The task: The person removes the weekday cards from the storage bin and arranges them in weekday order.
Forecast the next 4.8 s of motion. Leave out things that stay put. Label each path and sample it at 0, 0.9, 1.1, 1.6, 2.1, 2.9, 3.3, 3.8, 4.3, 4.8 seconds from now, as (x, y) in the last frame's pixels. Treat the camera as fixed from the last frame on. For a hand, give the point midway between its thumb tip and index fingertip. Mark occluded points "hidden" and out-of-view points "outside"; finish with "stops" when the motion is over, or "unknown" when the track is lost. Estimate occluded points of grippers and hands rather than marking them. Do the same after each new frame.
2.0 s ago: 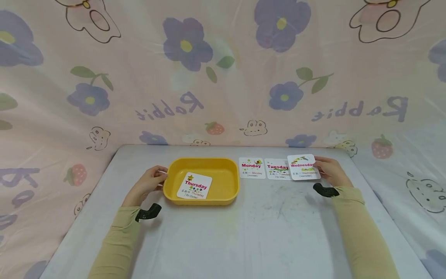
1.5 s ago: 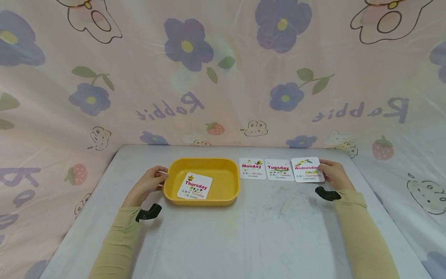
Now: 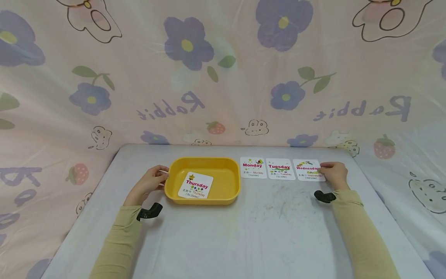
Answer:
right hand: (324, 167) (314, 158) (303, 155) (273, 152) (247, 154) (219, 163) (214, 167) (212, 169) (210, 172) (210, 173)

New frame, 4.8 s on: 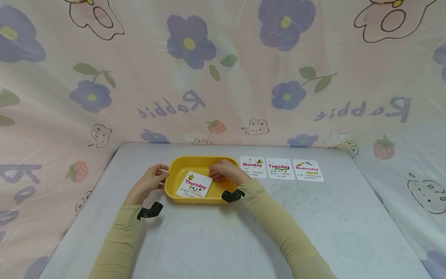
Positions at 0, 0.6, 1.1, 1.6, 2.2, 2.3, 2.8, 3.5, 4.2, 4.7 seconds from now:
Thursday card: (194, 185) (193, 183) (193, 183) (194, 182) (201, 178) (202, 178) (207, 172) (227, 172) (253, 177) (262, 189)
right hand: (210, 172) (206, 177) (206, 177) (208, 175) (212, 168) (213, 167) (219, 160) (241, 159) (265, 166) (273, 176)

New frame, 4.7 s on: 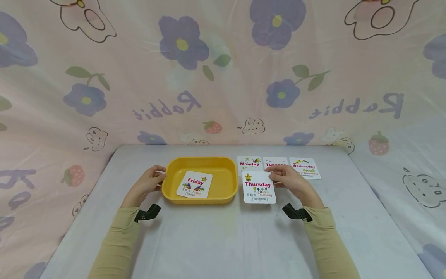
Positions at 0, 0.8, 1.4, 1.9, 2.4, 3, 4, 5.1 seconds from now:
right hand: (269, 175) (266, 183) (266, 184) (266, 183) (267, 183) (265, 176) (234, 157) (212, 170)

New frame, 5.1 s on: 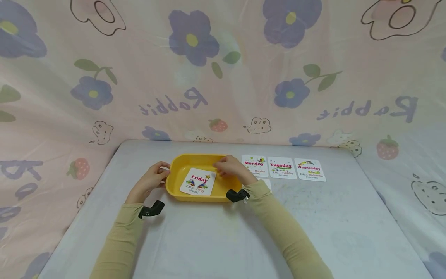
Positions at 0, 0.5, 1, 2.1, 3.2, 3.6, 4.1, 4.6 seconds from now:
right hand: (216, 168) (215, 167) (210, 171) (207, 176) (215, 169) (216, 168) (215, 167) (213, 171)

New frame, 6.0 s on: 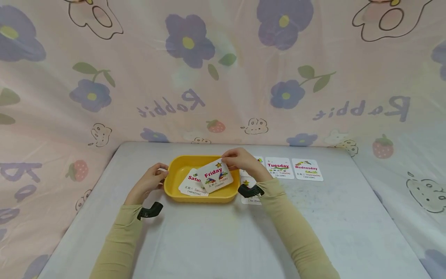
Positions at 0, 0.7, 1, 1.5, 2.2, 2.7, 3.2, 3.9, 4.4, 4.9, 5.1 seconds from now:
Friday card: (215, 176) (240, 168) (256, 174) (275, 185) (287, 191) stops
right hand: (223, 160) (254, 153) (269, 158) (287, 172) (299, 182) (300, 184) (300, 186) (299, 187) (298, 182) (278, 166) (266, 162)

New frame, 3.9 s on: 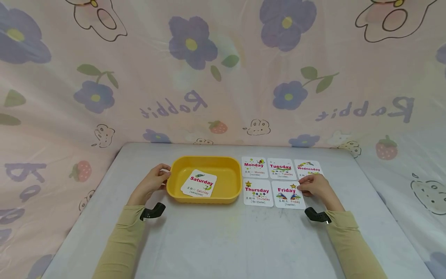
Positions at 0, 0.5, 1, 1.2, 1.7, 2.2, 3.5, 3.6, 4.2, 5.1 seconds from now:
right hand: (302, 188) (300, 183) (280, 167) (268, 163) (241, 161) (221, 165) (214, 170) (214, 171) (211, 175) (208, 178)

